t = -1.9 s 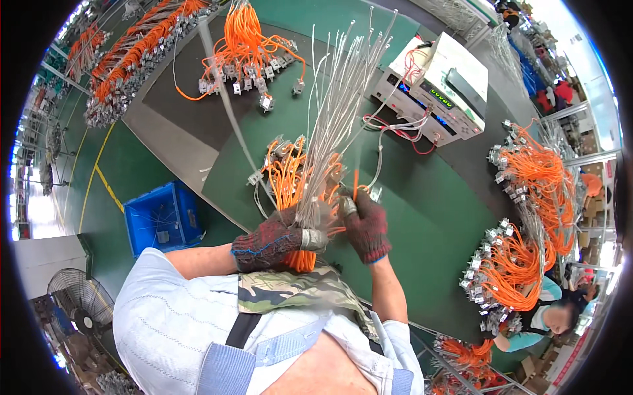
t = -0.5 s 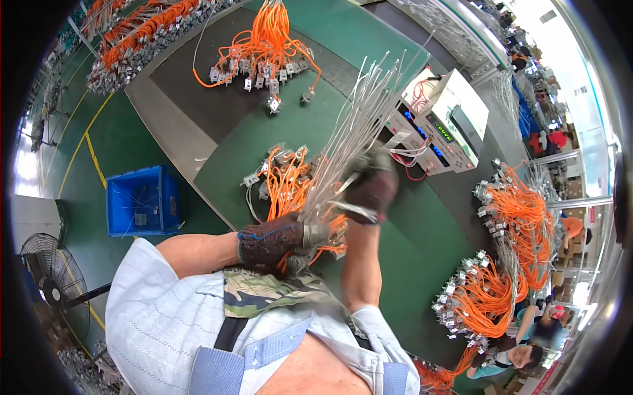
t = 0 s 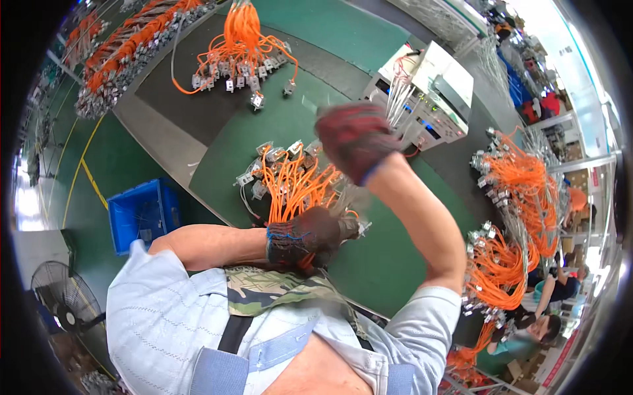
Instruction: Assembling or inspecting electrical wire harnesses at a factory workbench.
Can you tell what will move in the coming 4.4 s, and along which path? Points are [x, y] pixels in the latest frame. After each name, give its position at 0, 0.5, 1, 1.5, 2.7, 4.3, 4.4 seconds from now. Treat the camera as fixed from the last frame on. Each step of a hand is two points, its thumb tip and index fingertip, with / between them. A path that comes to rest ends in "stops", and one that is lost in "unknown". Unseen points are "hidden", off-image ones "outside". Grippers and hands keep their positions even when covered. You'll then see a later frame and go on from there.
bundle of orange and grey wires with metal connectors: [305, 196] [294, 186] [290, 187] [308, 199] [478, 287] [479, 261] [482, 259]
left hand: [353, 237]/[339, 244] [344, 250]/[337, 242] [330, 242]/[343, 231] [353, 184]/[356, 182] [350, 242]/[366, 232] [328, 260]/[345, 248] [315, 255]/[331, 243]
right hand: [333, 125]/[338, 105] [365, 170]/[348, 170] [368, 123]/[376, 112] [344, 179]/[336, 167] [520, 308]/[518, 297] [520, 284]/[526, 275] [523, 283]/[528, 272]

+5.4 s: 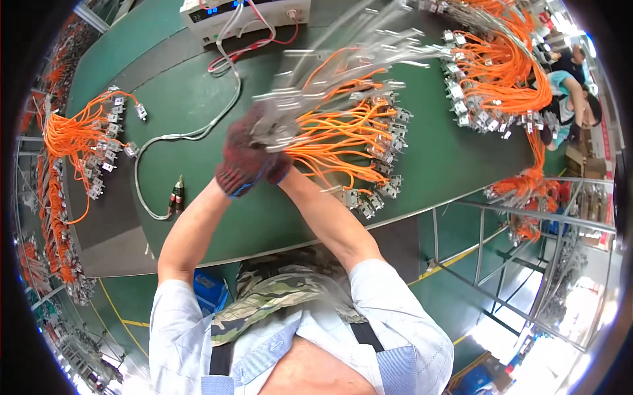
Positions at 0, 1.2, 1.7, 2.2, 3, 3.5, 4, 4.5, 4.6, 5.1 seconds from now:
bundle of orange and grey wires with metal connectors: [321, 133] [307, 134] [301, 136] [308, 122] [295, 101] [298, 110] [292, 120] [287, 123] stops
left hand: [284, 136]/[274, 105] [270, 89]/[268, 78] [289, 94]/[278, 75] [294, 77]/[291, 61] [273, 72]/[275, 59] [274, 72]/[272, 60] [276, 74]/[272, 61] [288, 78]/[281, 58] [284, 78]/[276, 56] [346, 183]/[349, 172]
right hand: [245, 139]/[239, 124] [385, 197]/[380, 191] [368, 203]/[368, 191] [345, 227]/[341, 214] [356, 190]/[390, 168] [370, 145]/[399, 107] [349, 178]/[359, 147] [367, 185]/[378, 149] [361, 182]/[372, 150] [364, 183]/[375, 146]

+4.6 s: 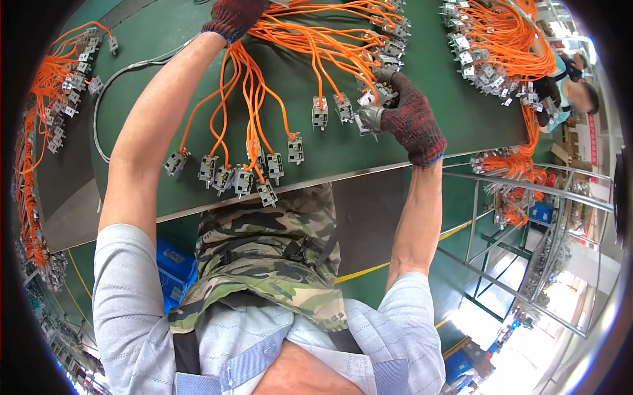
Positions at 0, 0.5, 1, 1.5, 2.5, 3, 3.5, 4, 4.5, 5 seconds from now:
bundle of orange and grey wires with metal connectors: [272, 36] [274, 33] [285, 37] [281, 33] [275, 43] [275, 39] [278, 37] [274, 32] [271, 36] [275, 41]
left hand: outside [342, 110]/[348, 95] [297, 126]/[308, 118] [332, 105]/[327, 100] [342, 102]/[346, 94] [324, 103]/[348, 93] [357, 101]/[375, 73] [377, 84]/[391, 63] [373, 83]/[376, 64] [375, 96]/[377, 62]
right hand: [362, 106]/[374, 77] [364, 111]/[378, 76] [332, 145]/[351, 105] [377, 82]/[391, 63] [395, 109]/[411, 95] [389, 96]/[392, 84] [387, 102]/[395, 80] [393, 92]/[402, 75] [396, 69]/[401, 54] [405, 91]/[408, 78]

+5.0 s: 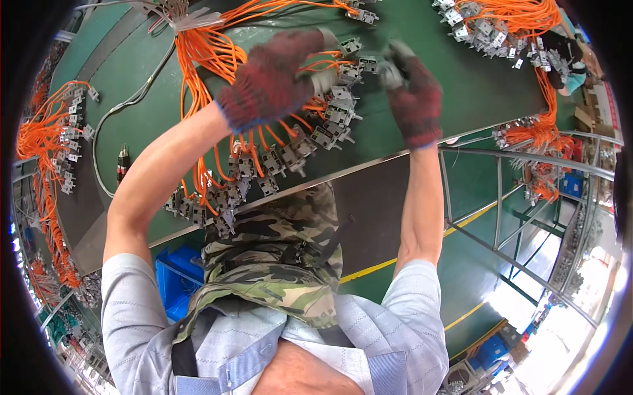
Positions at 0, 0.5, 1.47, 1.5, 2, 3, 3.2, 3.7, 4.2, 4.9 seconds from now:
bundle of orange and grey wires with metal connectors: [213, 57] [216, 59] [210, 49] [203, 47] [225, 48] [213, 82] [212, 88] [184, 72] [193, 75] [196, 61]
left hand: [336, 86]/[331, 45] [330, 87]/[343, 66] [315, 79]/[326, 53] [297, 74]/[297, 44] outside [201, 20]/[202, 15] [198, 27]/[198, 16] [269, 95]/[267, 62] [331, 82]/[332, 61] [335, 47]/[331, 18]
right hand: [379, 70]/[380, 53] [350, 112]/[353, 82] [375, 34]/outside [371, 31]/outside [355, 27]/outside [325, 100]/[339, 88] [313, 102]/[323, 96] [356, 119]/[360, 97] [352, 72]/[373, 21] [346, 97]/[364, 71]

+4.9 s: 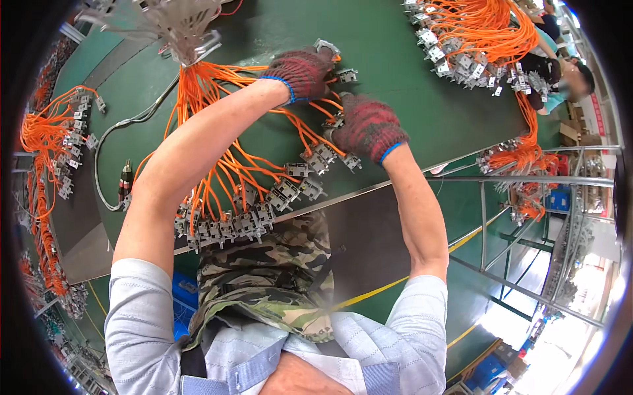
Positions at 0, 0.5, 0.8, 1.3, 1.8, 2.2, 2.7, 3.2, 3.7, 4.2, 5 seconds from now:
bundle of orange and grey wires with metal connectors: [203, 91] [201, 88] [202, 91] [202, 91] [204, 92] [198, 103] [210, 109] [227, 83] [222, 80] stops
red and black test probe with grey cable: [126, 181] [126, 181] [126, 181] [126, 181] [126, 181] [126, 181] [126, 181] [126, 181] [122, 164] [79, 135] [264, 190]
left hand: [327, 86]/[324, 58] [324, 56]/[325, 45] [321, 59]/[324, 50] [326, 70]/[319, 56] [331, 89]/[339, 60] [325, 106]/[339, 79] [217, 237]/[188, 196] [195, 185]/[187, 146] [130, 177]/[116, 166] [77, 142]/[79, 139] [227, 181]/[229, 163]
right hand: [335, 132]/[352, 108] [336, 82]/[358, 44] [318, 69]/[325, 33] [344, 73]/[337, 48] [336, 91]/[336, 57] [336, 107]/[348, 82] [341, 97]/[359, 74] [350, 92]/[373, 78] [377, 100]/[395, 85] [308, 137]/[322, 101] [282, 213]/[284, 160]

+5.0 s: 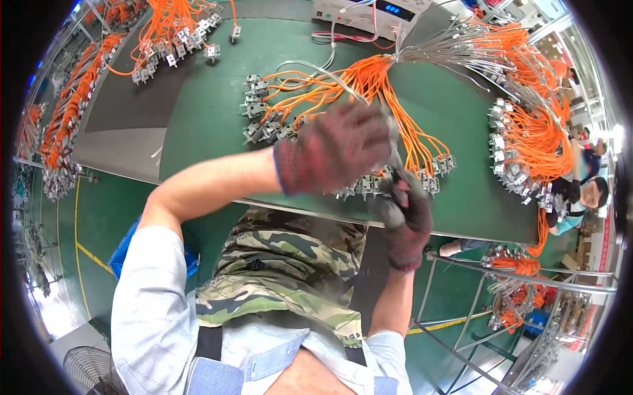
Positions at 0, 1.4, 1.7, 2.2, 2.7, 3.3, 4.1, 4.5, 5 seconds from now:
red and black test probe with grey cable: [398, 183] [469, 164] [462, 165] [465, 164] [463, 167] [459, 168] [458, 164] [450, 186] [443, 188]
left hand: [367, 163]/[384, 152] [425, 140]/[418, 133] [423, 138]/[416, 132] [424, 139]/[416, 135] [425, 140]/[416, 133] stops
right hand: [386, 207]/[407, 173] [475, 161]/[477, 160] [467, 161]/[469, 160] [466, 159]/[469, 156] [462, 162]/[467, 160] [458, 162]/[462, 162] [452, 160]/[458, 162] [455, 184]/[458, 185] [447, 195]/[454, 193]

